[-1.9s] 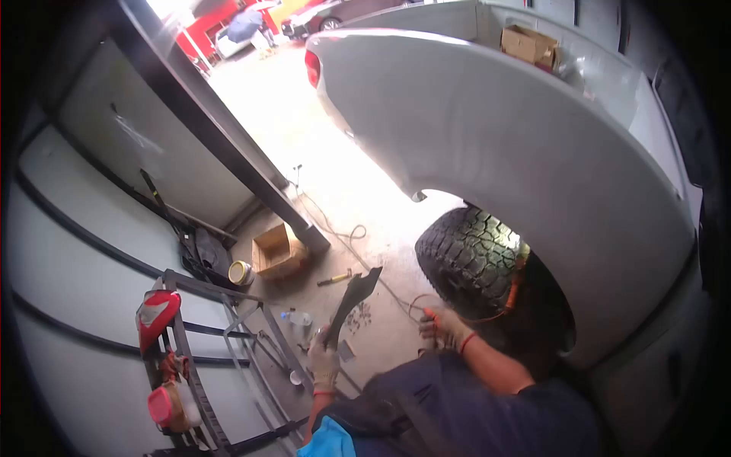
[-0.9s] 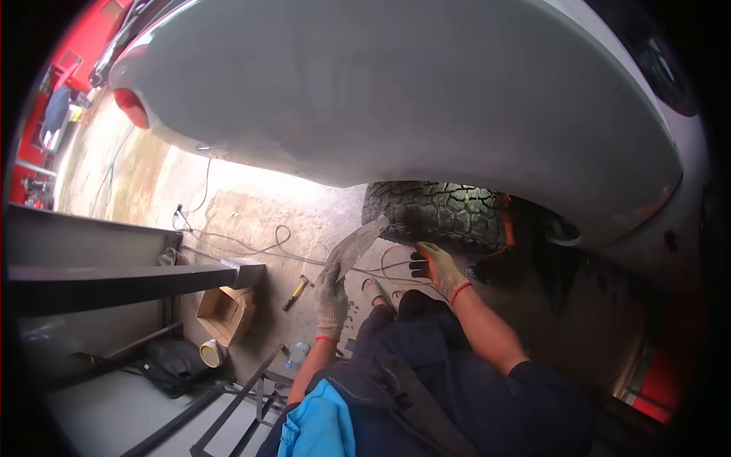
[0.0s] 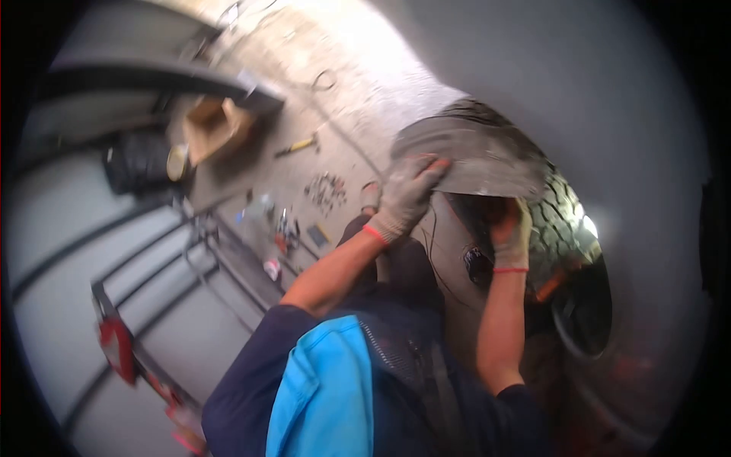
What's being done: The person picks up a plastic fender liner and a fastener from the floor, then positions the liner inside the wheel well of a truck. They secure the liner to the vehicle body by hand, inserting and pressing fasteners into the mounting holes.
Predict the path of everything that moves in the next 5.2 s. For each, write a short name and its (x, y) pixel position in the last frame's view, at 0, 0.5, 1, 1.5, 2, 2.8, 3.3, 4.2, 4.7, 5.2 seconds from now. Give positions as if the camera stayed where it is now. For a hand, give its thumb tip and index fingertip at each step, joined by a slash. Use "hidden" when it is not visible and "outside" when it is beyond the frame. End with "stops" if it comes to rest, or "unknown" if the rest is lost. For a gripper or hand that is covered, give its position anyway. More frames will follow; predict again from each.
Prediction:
dark plastic fender liner: (471, 160) (369, 181) (338, 165) (281, 186) (295, 194) (291, 207) (295, 217) (294, 197) (303, 176) (314, 165)
small dark fastener: hidden hidden hidden hidden hidden hidden hidden (306, 214) (311, 214) (322, 209)
left hand: (431, 177)/(445, 160) (364, 211)/(358, 192) (328, 191)/(324, 178) (280, 211)/(274, 205) (292, 221)/(287, 214) (292, 239)/(284, 231) (295, 249)/(288, 243) (292, 225)/(286, 219) (298, 200)/(292, 195) (302, 184)/(298, 178)
right hand: (511, 190)/(503, 175) (413, 221)/(411, 221) (371, 189)/(372, 191) (343, 198)/(345, 196) (348, 200)/(349, 198) (333, 217)/(333, 212) (326, 217)/(325, 214) (326, 196)/(325, 197) (339, 184)/(337, 185) (349, 172)/(342, 171)

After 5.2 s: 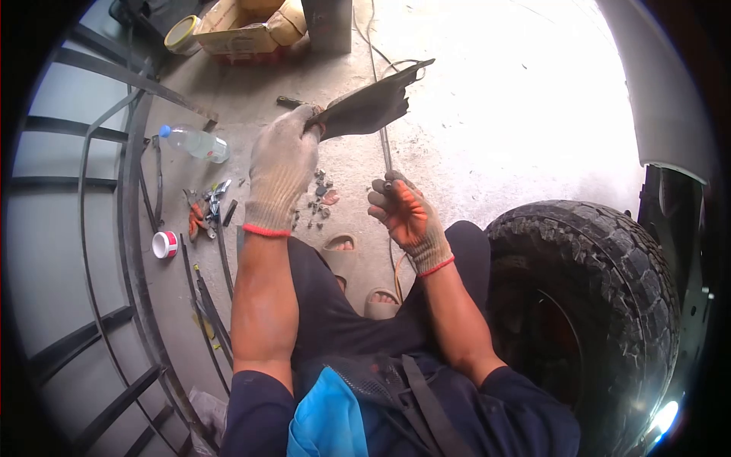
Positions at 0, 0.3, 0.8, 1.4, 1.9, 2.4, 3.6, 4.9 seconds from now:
dark plastic fender liner: (368, 109) (376, 109) (395, 107) (306, 130) (298, 128) (251, 162) (259, 158) (428, 136)
small dark fastener: (387, 184) (406, 188) (433, 197) (366, 190) (350, 198) stops
left hand: (315, 123)/(315, 108) (326, 117)/(323, 103) (344, 114)/(338, 100) (255, 160)/(256, 145) (250, 166)/(253, 151) (216, 202)/(214, 185) (219, 203)/(215, 182) (388, 125)/(383, 110)
right hand: (401, 180)/(386, 172) (429, 188)/(410, 177) (445, 195)/(438, 184) (362, 194)/(361, 188) (326, 202)/(329, 196) (307, 211)/(310, 209) (300, 246)/(300, 240) (479, 215)/(471, 204)

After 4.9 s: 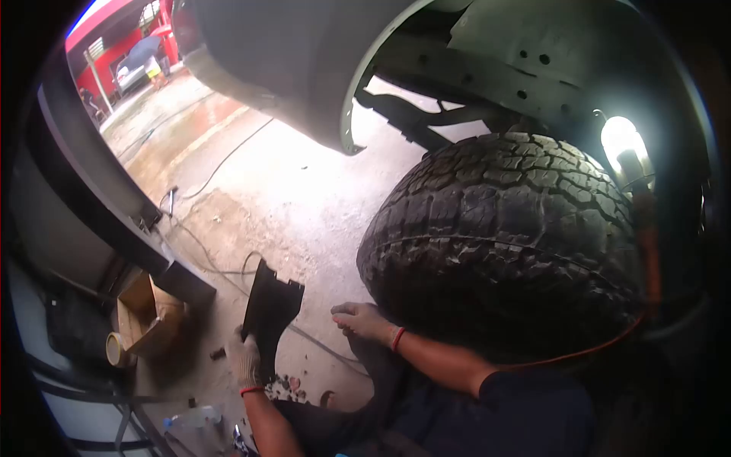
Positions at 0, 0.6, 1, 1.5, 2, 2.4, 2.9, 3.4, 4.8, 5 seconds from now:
dark plastic fender liner: (272, 311) (250, 329) (218, 356) (205, 384) (205, 381) (209, 382) (213, 381) (210, 386) (220, 422) (219, 422)
left hand: (249, 330)/(242, 323) (231, 355)/(223, 347) (215, 392)/(207, 383) (208, 411)/(200, 404) (205, 404)/(195, 397) (208, 405)/(199, 397) (209, 407)/(202, 398) (209, 401)/(200, 392) (220, 436)/(211, 435) (217, 436)/(208, 438)
right hand: (333, 314)/(329, 311) (337, 316)/(337, 319) (313, 359)/(315, 351) (317, 388)/(321, 386) (318, 378)/(323, 376) (318, 379)/(323, 377) (316, 381)/(320, 378) (317, 380)/(321, 377) (283, 407)/(283, 407) (282, 406)/(282, 404)

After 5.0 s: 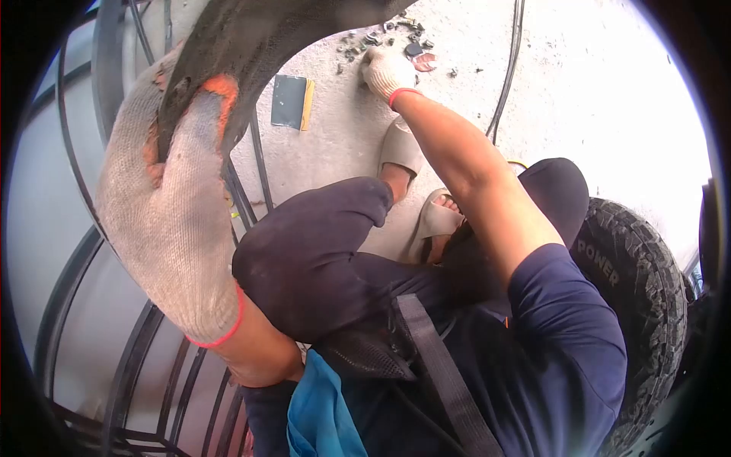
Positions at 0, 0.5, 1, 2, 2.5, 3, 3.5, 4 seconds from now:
dark plastic fender liner: (268, 32) (255, 36) (274, 50) (625, 52) (634, 95) (703, 212) hidden hidden
small dark fastener: hidden (365, 66) (376, 70) (641, 417) hidden hidden hidden hidden
left hand: (212, 83)/(178, 61) (194, 108)/(158, 93) (210, 132)/(172, 112) unknown

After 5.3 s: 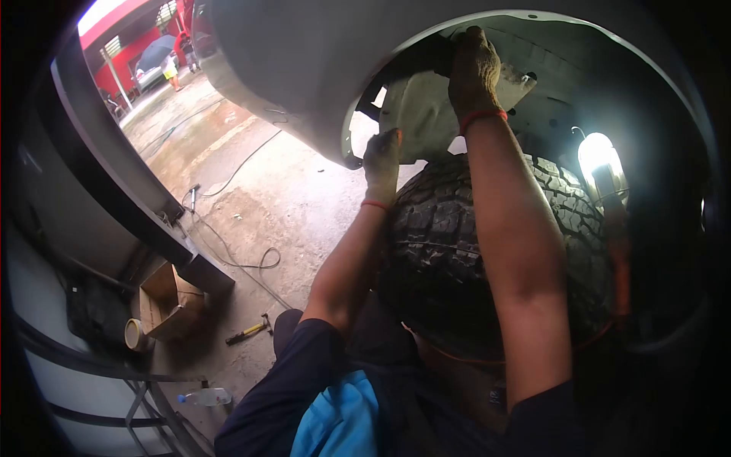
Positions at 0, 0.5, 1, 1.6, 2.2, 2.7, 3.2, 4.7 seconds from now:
dark plastic fender liner: (428, 109) (389, 93) (377, 110) (388, 110) (399, 123) (427, 126) (374, 108) (366, 107)
left hand: (398, 128)/(392, 131) (371, 120)/(378, 124) (367, 123)/(372, 125) (456, 137)/(463, 116) (422, 78)/(410, 61) (433, 66)/(426, 55) (361, 127)/(359, 117) (389, 90)/(383, 83)
right hand: (452, 37)/(449, 31) (421, 29)/(416, 30) (412, 48)/(400, 63) (404, 30)/(397, 43) (405, 52)/(394, 45) (411, 52)/(401, 42) (391, 42)/(386, 37) (385, 41)/(380, 37)

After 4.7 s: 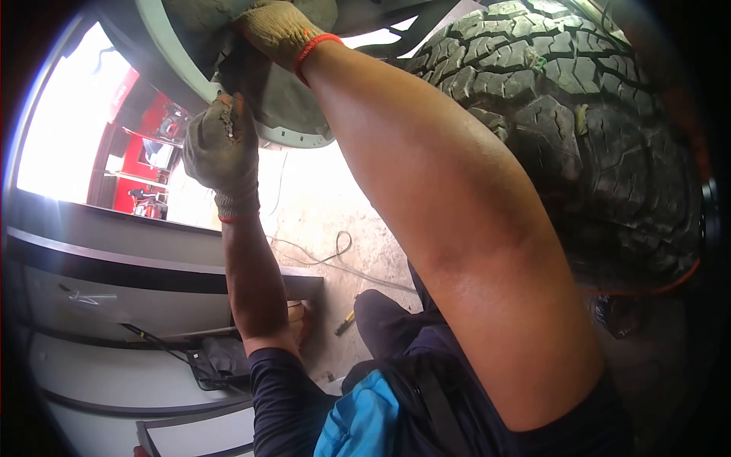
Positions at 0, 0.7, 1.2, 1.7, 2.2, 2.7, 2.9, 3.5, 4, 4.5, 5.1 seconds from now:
left hand: (238, 92)/(224, 97) (225, 94)/(223, 91) (226, 95)/(220, 90) (220, 105)/(222, 89) (220, 103)/(218, 90) (220, 101)/(216, 92) (222, 104)/(219, 94) (221, 104)/(218, 93) stops
right hand: (238, 33)/(235, 33) (238, 39)/(236, 38) (233, 22)/(230, 29) (231, 21)/(227, 29) (228, 22)/(221, 34) (225, 27)/(221, 36) (228, 23)/(224, 31) (226, 25)/(221, 31) (226, 25)/(226, 27) (215, 46)/(217, 34) (204, 53)/(206, 39)

